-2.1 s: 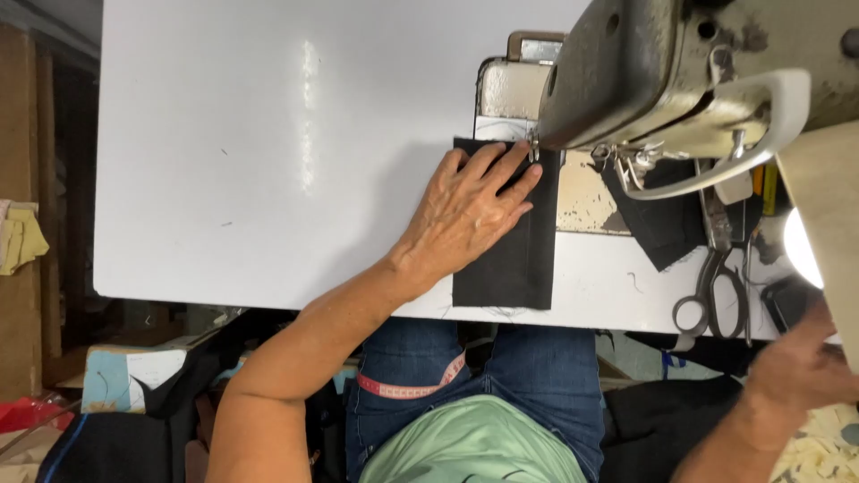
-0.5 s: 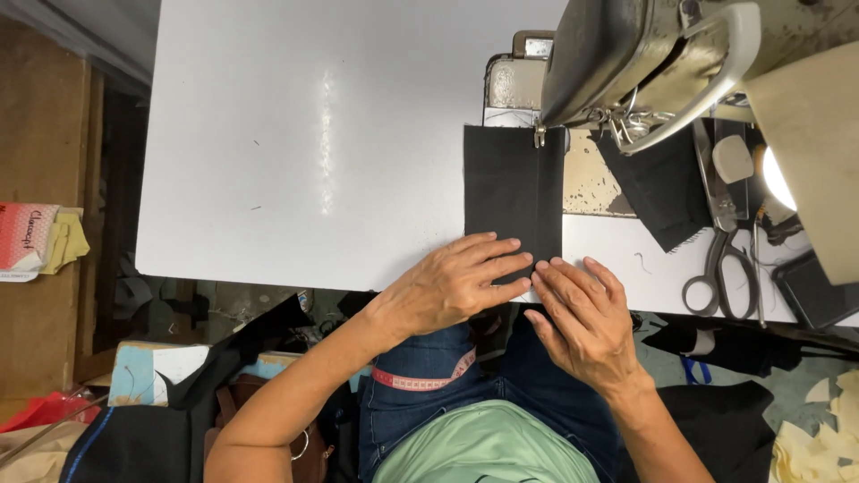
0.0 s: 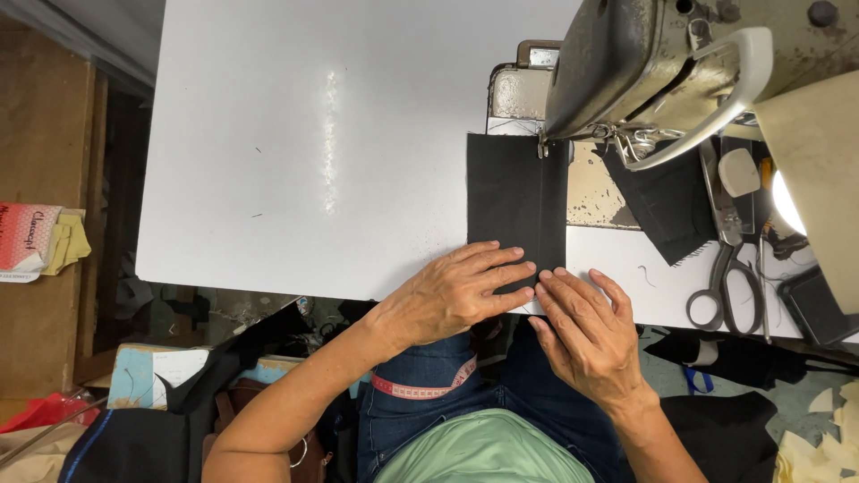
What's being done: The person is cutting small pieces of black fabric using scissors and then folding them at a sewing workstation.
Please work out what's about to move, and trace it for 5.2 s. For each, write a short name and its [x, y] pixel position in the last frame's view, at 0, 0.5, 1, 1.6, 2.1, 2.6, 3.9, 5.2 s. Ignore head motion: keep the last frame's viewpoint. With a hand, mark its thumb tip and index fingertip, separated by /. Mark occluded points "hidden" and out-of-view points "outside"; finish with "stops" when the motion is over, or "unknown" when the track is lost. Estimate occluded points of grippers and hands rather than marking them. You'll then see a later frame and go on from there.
black fabric piece: [517, 215] [517, 204] [514, 183] [514, 159] [517, 141] [517, 123] [525, 70] [432, 197]
left hand: [504, 289]/[529, 291] [503, 278]/[530, 281] [500, 264]/[526, 263] [500, 237]/[529, 242] [503, 219]/[531, 224] [505, 199]/[529, 207] [509, 149]/[535, 157] [404, 190]/[375, 212]
right hand: [534, 315]/[536, 291] [535, 304]/[536, 281] [526, 288]/[531, 265] [527, 268]/[535, 240] [524, 257]/[539, 221] [528, 243]/[541, 201] [536, 215]/[545, 163] [723, 318]/[733, 277]

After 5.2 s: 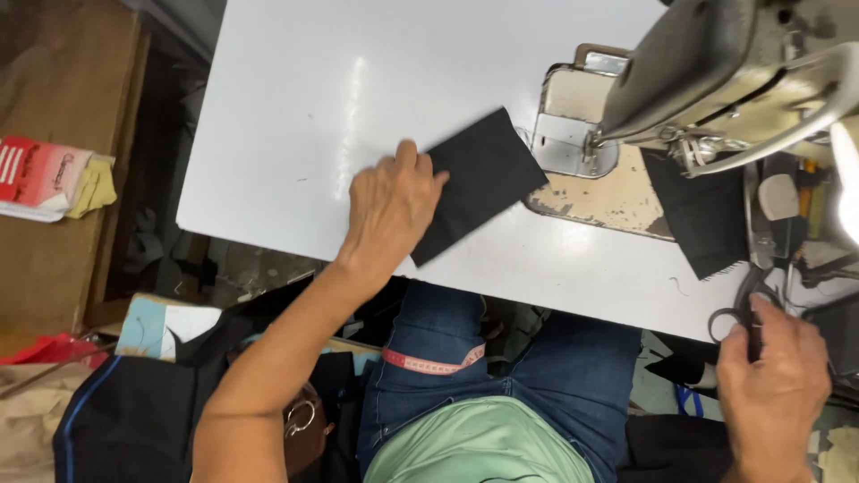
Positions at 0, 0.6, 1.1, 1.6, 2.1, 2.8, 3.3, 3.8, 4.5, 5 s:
black fabric piece: [472, 180] [461, 233] [457, 232] [455, 232] [457, 246] [520, 277] [520, 271] [544, 291] [532, 353] [560, 365]
large metal scissors: [761, 262] [685, 320] [565, 273] [638, 270] [668, 257] [680, 263] stops
left hand: [445, 170]/[415, 187] [440, 217]/[417, 212] [439, 217]/[414, 215] [417, 206]/[407, 195] [436, 291]/[436, 285] [509, 322]/[501, 322] [509, 289]/[495, 273] [507, 290]/[510, 264] [525, 318]/[547, 284] [560, 345]/[561, 314]
right hand: [742, 332]/[758, 293] [710, 410]/[724, 352] [608, 333]/[593, 294] [637, 324]/[652, 293] [659, 307]/[673, 281] [527, 350]/[516, 325] [552, 315]/[562, 292] [561, 271]/[589, 237] [592, 353]/[591, 361] [585, 364]/[594, 287]

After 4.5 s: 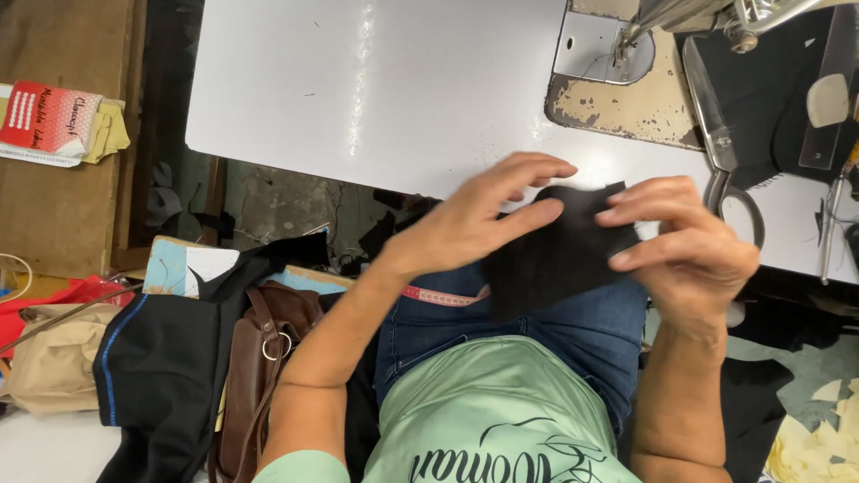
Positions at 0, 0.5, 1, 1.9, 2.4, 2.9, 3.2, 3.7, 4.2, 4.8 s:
black fabric piece: [557, 255] [587, 263] [568, 242] [595, 243] [566, 190] [548, 172] [552, 172] [555, 184] [556, 179] [553, 166]
left hand: [552, 214]/[575, 184] [588, 244]/[591, 208] [576, 203]/[576, 176] [550, 216]/[552, 214] [512, 132]/[514, 116] [491, 152]/[508, 139] [511, 149]/[544, 122] [524, 157]/[567, 147] [552, 158]/[559, 131] [565, 194]/[558, 102]
right hand: [622, 252]/[620, 262] [615, 261]/[628, 181] [586, 213]/[583, 213] [654, 238]/[658, 214] [652, 131]/[657, 134] [587, 176]/[579, 161] [589, 176]/[585, 157] [587, 184]/[568, 170] [585, 190]/[553, 195] [599, 172]/[576, 177]

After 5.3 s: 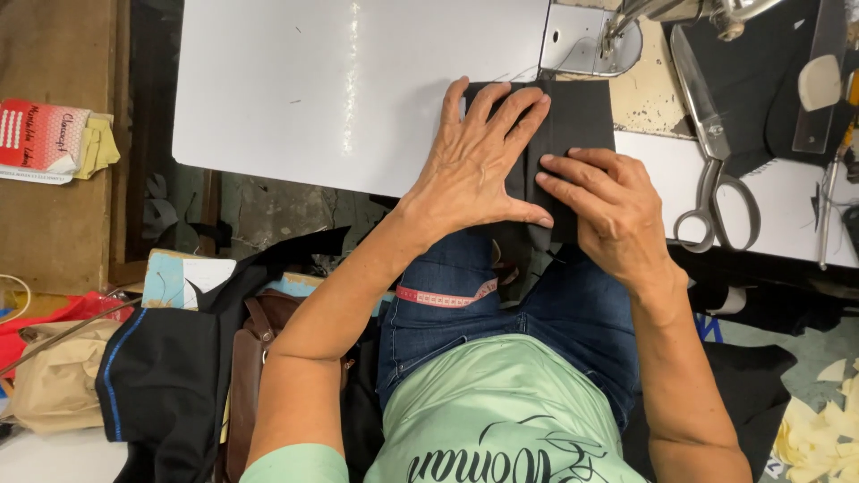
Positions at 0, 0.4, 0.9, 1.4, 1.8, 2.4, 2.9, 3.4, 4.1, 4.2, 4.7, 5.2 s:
black fabric piece: [534, 164] [543, 177] [511, 174] [502, 199] [483, 229] [462, 217] [488, 268] [482, 279] [473, 231] [470, 185] [458, 122] [491, 245]
large metal scissors: [714, 148] [714, 148] [714, 148] [714, 156] [635, 246] [575, 279] [565, 282] [558, 294] [591, 267] [613, 263] [603, 248] [591, 270]
left hand: [553, 228]/[543, 99] [525, 210]/[537, 146] [505, 181]/[515, 121] [525, 177]/[523, 164] [510, 218]/[507, 214] [501, 249]/[506, 239] [502, 262]/[502, 255] [492, 274]/[492, 268] [492, 181]/[487, 176] [441, 118]/[428, 112] [507, 244]/[521, 170] [513, 234]/[514, 230]
right hand: [571, 183]/[542, 175] [557, 224]/[534, 204] [720, 222]/[730, 209] [717, 229]/[734, 207] [620, 310]/[663, 302] [575, 336]/[625, 321] [573, 332]/[618, 321] [567, 337]/[608, 331] [583, 317]/[620, 317] [595, 309]/[632, 316] [587, 300]/[625, 313] [586, 330]/[620, 328]

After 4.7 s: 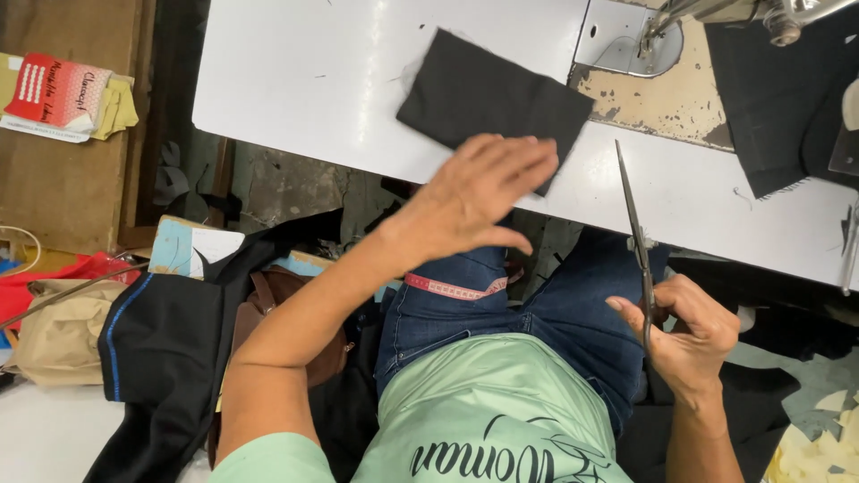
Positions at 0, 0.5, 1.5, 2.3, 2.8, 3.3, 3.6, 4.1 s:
black fabric piece: [494, 107] [520, 235] [517, 262] [519, 265] [489, 225] [406, 20] outside [391, 17]
large metal scissors: [640, 247] [626, 267] [597, 283] [592, 285] [612, 268] [720, 206] [811, 223] [857, 252]
black fabric piece: [765, 110] [765, 110] [765, 110] [765, 110] [765, 110] [765, 110] [765, 110] [781, 127]
left hand: [530, 238]/[554, 163] [544, 226]/[544, 222] [530, 250]/[539, 246] [535, 252]/[534, 253] [505, 187]/[508, 182] [456, 119]/[451, 59] [481, 70]/[462, 65] [744, 154]/[747, 111]
right hand: [607, 303]/[646, 319] [604, 332]/[639, 333] [583, 330]/[631, 331] [579, 331]/[628, 337] [602, 320]/[647, 333] [679, 267]/[732, 294] [746, 273]/[786, 317] [792, 270]/[825, 315]

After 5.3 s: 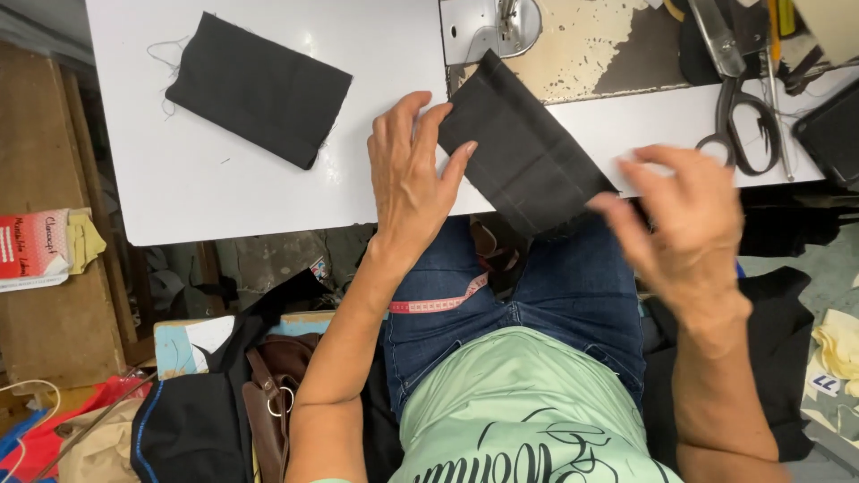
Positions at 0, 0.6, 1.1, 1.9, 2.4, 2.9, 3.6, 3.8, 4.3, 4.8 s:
large metal scissors: [729, 70] [729, 70] [729, 70] [729, 70] [696, 4] [745, 176] [608, 281] [586, 233] [553, 182] [555, 179]
black fabric piece: [523, 148] [513, 141] [509, 144] [568, 230] [411, 220] [359, 128] [403, 158] [400, 157] [384, 146] [383, 143]
left hand: [468, 143]/[450, 111] [457, 132]/[455, 115] [557, 222]/[568, 203] [563, 247]/[549, 230] [326, 186]/[296, 172] [381, 177]/[373, 153] [340, 139]/[308, 115] [346, 141]/[297, 109] [331, 136]/[290, 110] [333, 134]/[294, 111]
right hand: [595, 199]/[626, 157] [615, 216]/[614, 217] [574, 217]/[580, 213] [603, 218]/[605, 204] [695, 27]/[717, 5] [733, 108]/[720, 104] [586, 241]/[563, 240] [565, 197]/[560, 229] [530, 133]/[523, 145] [536, 134]/[523, 144]

